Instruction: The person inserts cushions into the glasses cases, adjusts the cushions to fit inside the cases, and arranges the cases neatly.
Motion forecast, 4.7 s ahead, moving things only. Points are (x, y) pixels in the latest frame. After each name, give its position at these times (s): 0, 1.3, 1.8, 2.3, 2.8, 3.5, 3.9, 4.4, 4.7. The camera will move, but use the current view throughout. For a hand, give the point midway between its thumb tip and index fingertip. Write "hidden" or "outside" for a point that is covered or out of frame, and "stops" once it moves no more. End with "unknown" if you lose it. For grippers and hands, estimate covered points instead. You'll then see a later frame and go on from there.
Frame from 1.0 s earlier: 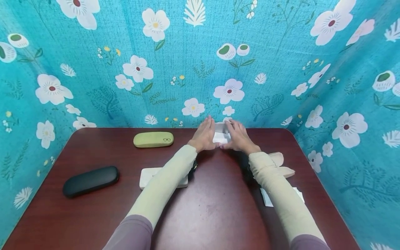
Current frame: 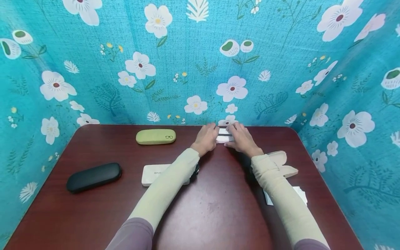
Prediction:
left hand: (220, 136) (225, 148) (230, 159) (236, 168) (243, 175) (258, 186) (264, 191) (264, 197) (264, 198)
right hand: (230, 137) (226, 150) (228, 162) (234, 175) (246, 180) (267, 178) (287, 177) (307, 184) (306, 192)

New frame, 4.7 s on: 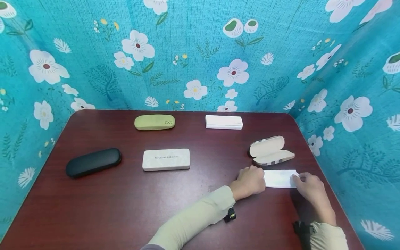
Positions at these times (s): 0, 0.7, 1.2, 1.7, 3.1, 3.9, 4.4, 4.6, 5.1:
white cushion cloth: (280, 178) (284, 178) (283, 177) (282, 178) (280, 155) (275, 148) (272, 152) stops
left hand: (263, 182) (270, 182) (272, 182) (272, 184) (268, 163) (265, 157) (264, 160) (263, 160) (260, 159)
right hand: (303, 176) (310, 177) (305, 177) (303, 180) (301, 151) (293, 144) (289, 149) (288, 149) (288, 146)

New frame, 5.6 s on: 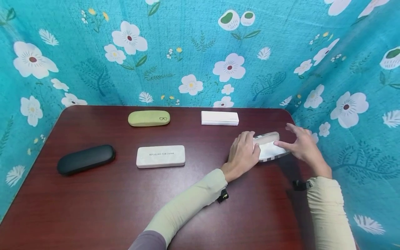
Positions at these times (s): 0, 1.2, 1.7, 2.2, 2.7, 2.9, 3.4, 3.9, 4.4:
plaid glasses case with beige lining: (267, 147) (267, 149) (268, 153) (268, 154) (268, 156) (269, 158) (268, 156) (266, 152) hidden
left hand: (259, 139) (266, 150) (266, 152) (266, 153) (266, 155) (265, 157) (263, 163) (261, 164) unknown
right hand: (285, 133) (269, 151) (271, 154) (272, 155) (272, 155) (273, 157) (276, 159) (276, 159) unknown

